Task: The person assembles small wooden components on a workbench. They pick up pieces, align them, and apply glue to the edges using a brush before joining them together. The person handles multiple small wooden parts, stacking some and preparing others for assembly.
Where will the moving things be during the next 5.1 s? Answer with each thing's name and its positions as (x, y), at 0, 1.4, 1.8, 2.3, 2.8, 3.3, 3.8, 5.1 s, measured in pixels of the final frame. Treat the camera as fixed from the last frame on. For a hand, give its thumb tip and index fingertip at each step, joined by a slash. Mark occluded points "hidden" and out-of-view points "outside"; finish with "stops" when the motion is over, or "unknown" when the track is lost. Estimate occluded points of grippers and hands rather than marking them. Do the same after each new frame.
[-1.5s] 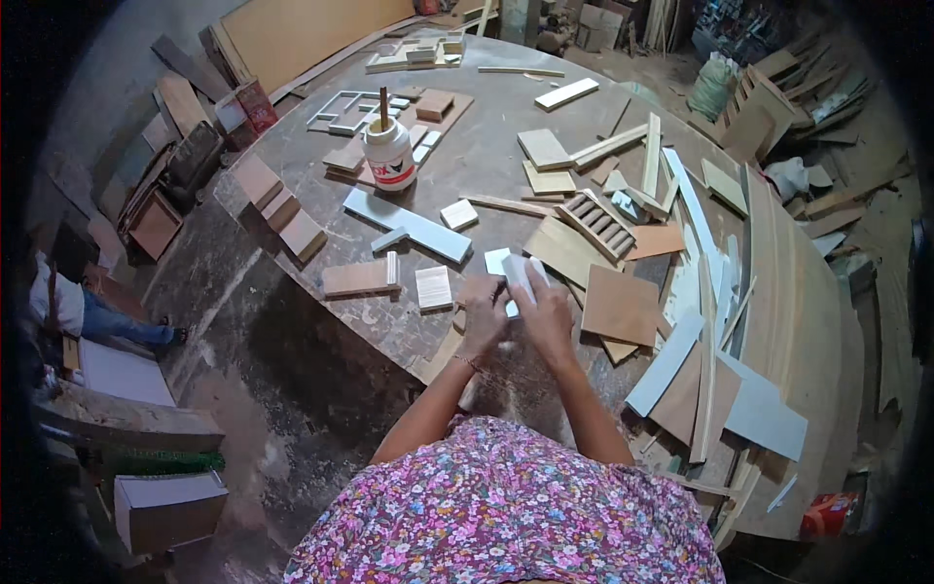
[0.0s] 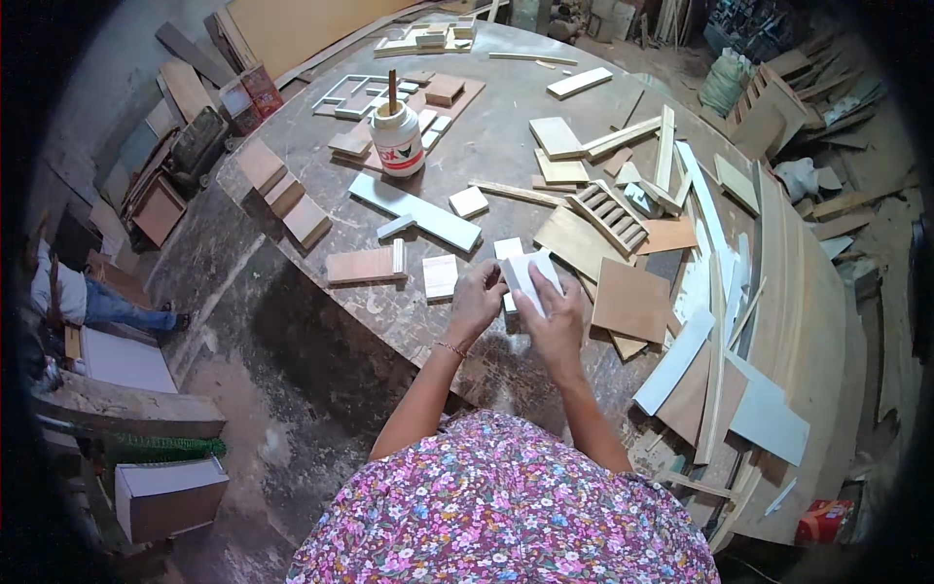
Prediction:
white sanding block with dark sandpaper face: (533, 280) (525, 283) (509, 304) (476, 289) (392, 262) (313, 259) (282, 258) (290, 266)
small narrow plywood piece: (501, 279) hidden (482, 285) (428, 279) (363, 261) (294, 264) (281, 287) (291, 293)
left hand: (504, 284)/(505, 272) (511, 295)/(509, 283) (483, 280)/(484, 267) (436, 287)/(434, 267) (364, 267)/(367, 254) (296, 266)/(296, 261) (284, 290)/(281, 283) (292, 308)/(293, 288)
right hand: (521, 294)/(540, 264) (514, 290)/(531, 265) (499, 318)/(515, 289) (474, 286)/(474, 274) (393, 254)/(394, 246) (311, 256)/(314, 246) (280, 273)/(284, 252) (287, 274)/(294, 257)

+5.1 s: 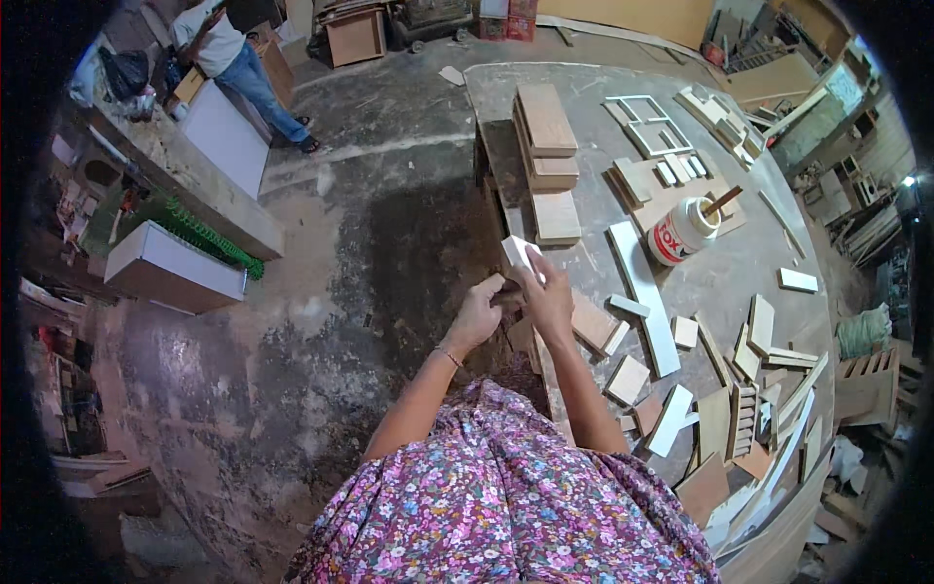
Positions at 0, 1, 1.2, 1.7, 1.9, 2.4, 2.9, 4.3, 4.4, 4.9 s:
white sanding block with dark sandpaper face: (524, 261) (525, 267) (520, 279) (521, 265) (510, 277) (509, 286) (513, 277) (600, 291) (598, 291) (619, 275)
small narrow plywood piece: (506, 289) (501, 292) (500, 291) (500, 289) hidden hidden hidden (578, 281) (579, 278) (565, 293)
left hand: (495, 302)/(513, 286) (503, 290)/(510, 283) (506, 291)/(510, 285) (505, 293)/(513, 281) (490, 274)/(496, 272) (489, 275)/(498, 271) (496, 289)/(502, 281) (573, 286)/(572, 276) (578, 286)/(575, 273) (567, 301)/(571, 279)
right hand: (519, 270)/(530, 253) (513, 277)/(527, 257) (509, 289)/(524, 265) (509, 275)/(523, 255) (500, 290)/(513, 265) (497, 295)/(511, 268) (500, 289)/(516, 265) (584, 296)/(608, 284) (589, 299)/(615, 289) (635, 283)/(635, 263)

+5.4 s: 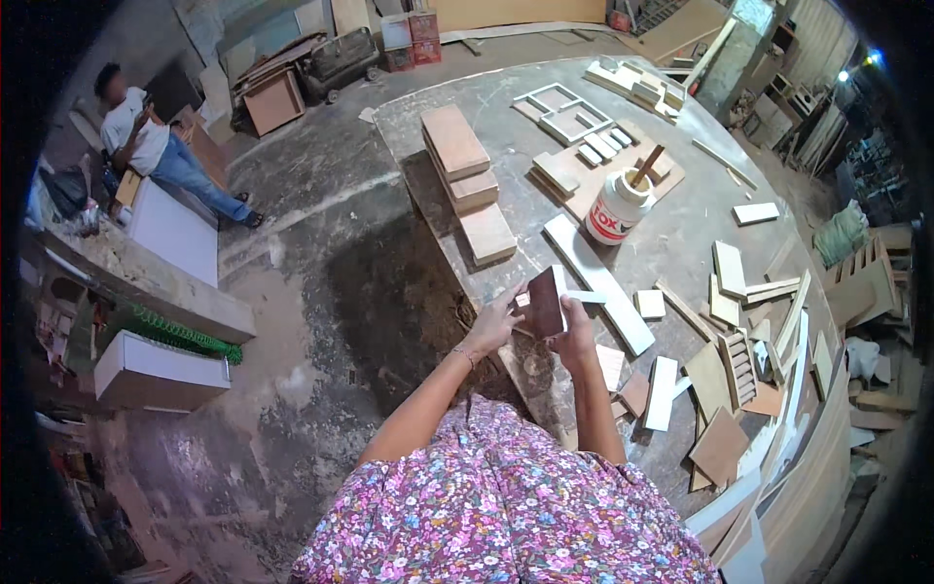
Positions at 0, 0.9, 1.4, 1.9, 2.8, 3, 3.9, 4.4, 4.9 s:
white sanding block with dark sandpaper face: (547, 302) (548, 300) (544, 297) (535, 294) (535, 302) (540, 285) (527, 292) (526, 300) (530, 290)
left hand: (518, 316)/(523, 279) (527, 310)/(522, 293) (520, 311)/(520, 297) (513, 318)/(513, 306) (515, 323)/(522, 306) (535, 330)/(537, 318) (516, 320)/(520, 311) (513, 325)/(515, 314) (519, 327)/(529, 311)
right hand: (565, 297)/(550, 292) (571, 288)/(543, 289) (574, 289)/(539, 287) (537, 303)/(539, 289) (532, 309)/(542, 290) (541, 296)/(550, 283) (531, 303)/(542, 285) (527, 308)/(539, 289) (530, 297)/(542, 282)

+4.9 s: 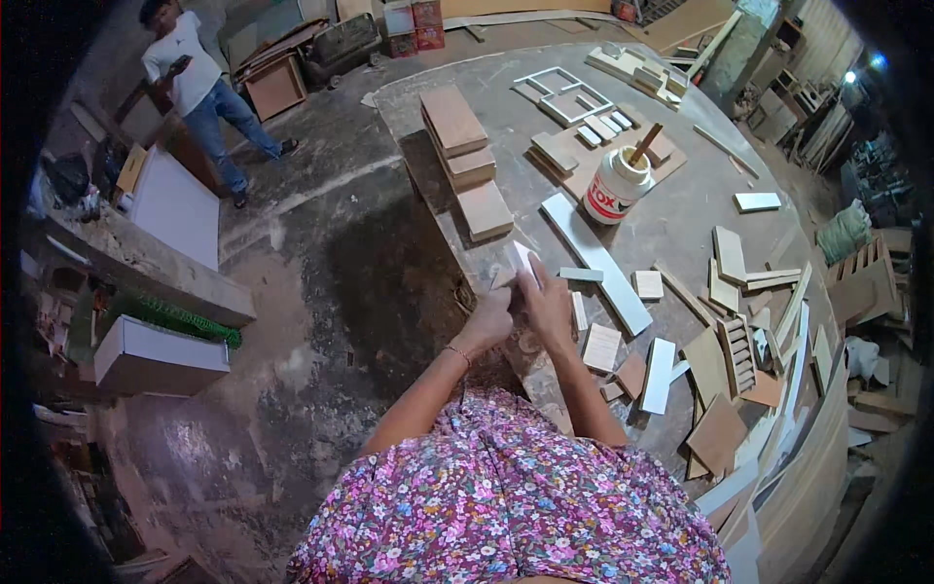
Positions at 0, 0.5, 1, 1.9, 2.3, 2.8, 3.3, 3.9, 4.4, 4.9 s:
white sanding block with dark sandpaper face: (525, 266) (530, 259) (523, 267) (539, 281) (540, 285) (541, 286) (549, 287) (540, 298) (531, 301) (538, 296)
small narrow plywood piece: hidden hidden hidden (520, 272) (506, 282) (518, 282) (526, 280) (509, 295) stops
left hand: (514, 302)/(524, 287) (514, 298)/(525, 281) (512, 291)/(517, 281) (521, 283)/(522, 271) (510, 268)/(508, 270) (514, 263)/(514, 256) (530, 301)/(526, 267) (512, 303)/(504, 290) stops
right hand: (525, 272)/(538, 258) (531, 268)/(538, 258) (525, 278)/(535, 261) (564, 277)/(535, 275) (569, 280)/(538, 278) (567, 282)/(537, 277) (569, 283)/(544, 280) (526, 309)/(542, 288) (519, 315)/(535, 293) (522, 308)/(538, 286)

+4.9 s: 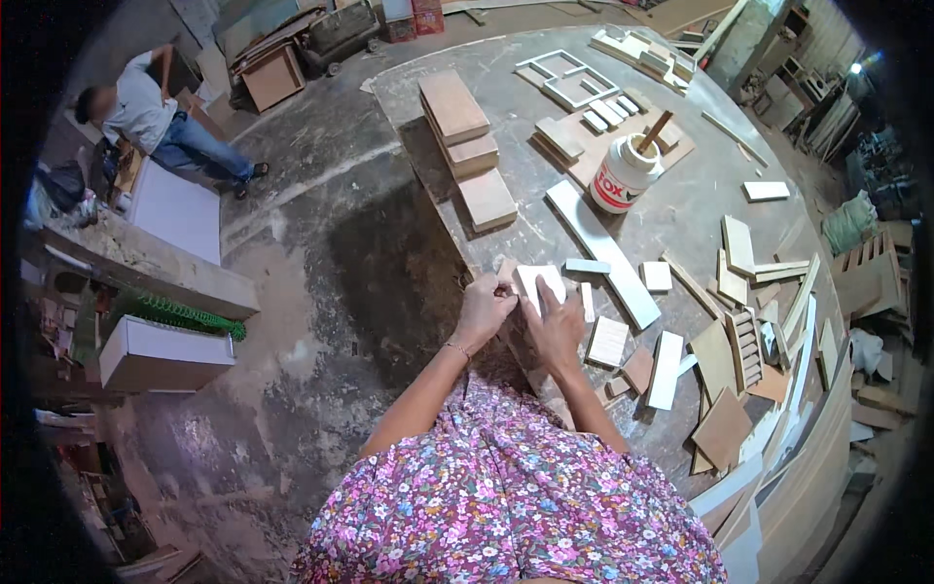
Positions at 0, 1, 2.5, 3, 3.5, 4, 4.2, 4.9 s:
white sanding block with dark sandpaper face: (541, 289) (525, 294) (551, 271) (558, 263) (556, 260) (545, 274) (554, 262) (562, 272)
small narrow plywood piece: (509, 291) hidden (520, 279) (532, 293) (525, 292) (524, 293) (523, 294) (531, 289)
left hand: (512, 297)/(506, 287) (498, 261)/(505, 258) (521, 269)/(536, 262) (524, 272)/(534, 274) (525, 269)/(537, 270) (523, 266)/(538, 268) (521, 267)/(535, 268) (535, 275)/(542, 273)
right hand: (525, 301)/(542, 278) (515, 314)/(531, 285) (532, 286)/(554, 259) (537, 277)/(558, 253) (537, 277)/(559, 251) (526, 291)/(549, 263) (533, 276)/(554, 252) (574, 266)/(566, 255)

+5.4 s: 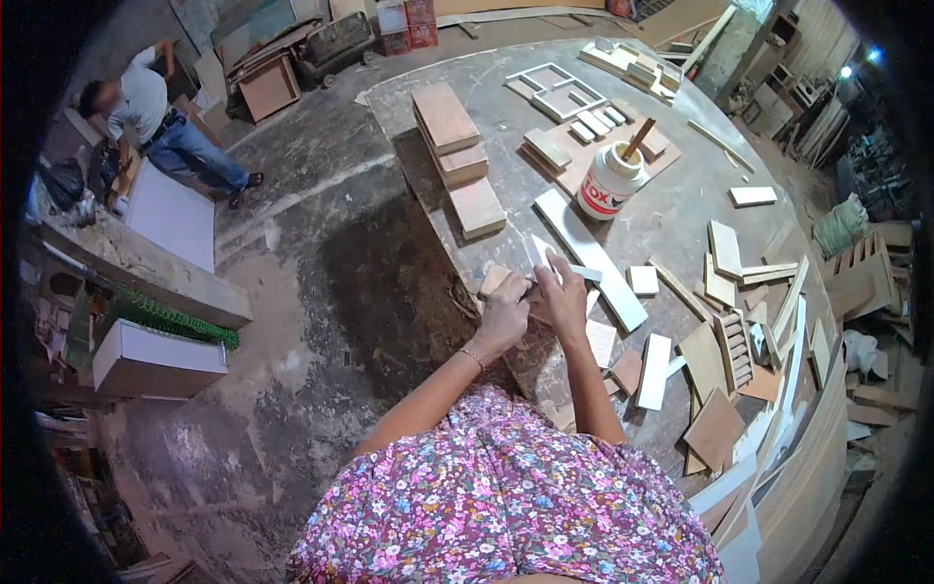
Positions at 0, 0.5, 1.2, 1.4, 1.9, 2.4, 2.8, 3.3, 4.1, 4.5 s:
white sanding block with dark sandpaper face: (547, 263) (542, 270) (534, 283) (534, 279) (526, 287) (550, 265) (537, 283) (524, 294) (546, 298) (557, 281)
small narrow plywood piece: (527, 291) (523, 285) hidden hidden hidden (526, 283) (509, 290) (501, 294) (515, 291) (522, 290)
left hand: (519, 297)/(526, 284) (516, 292)/(523, 282) (516, 290)/(518, 284) (520, 294)/(524, 282) (510, 288)/(514, 274) (529, 296)/(529, 277) (509, 296)/(505, 266) (502, 300)/(501, 276) (517, 298)/(515, 284) (521, 299)/(516, 284)
right hand: (537, 274)/(549, 255) (533, 284)/(546, 266) (523, 301)/(538, 278) (529, 294)/(543, 275) (524, 300)/(540, 278) (555, 272)/(554, 264) (540, 294)/(546, 280) (521, 307)/(533, 286) (531, 314)/(547, 289) (543, 298)/(560, 275)

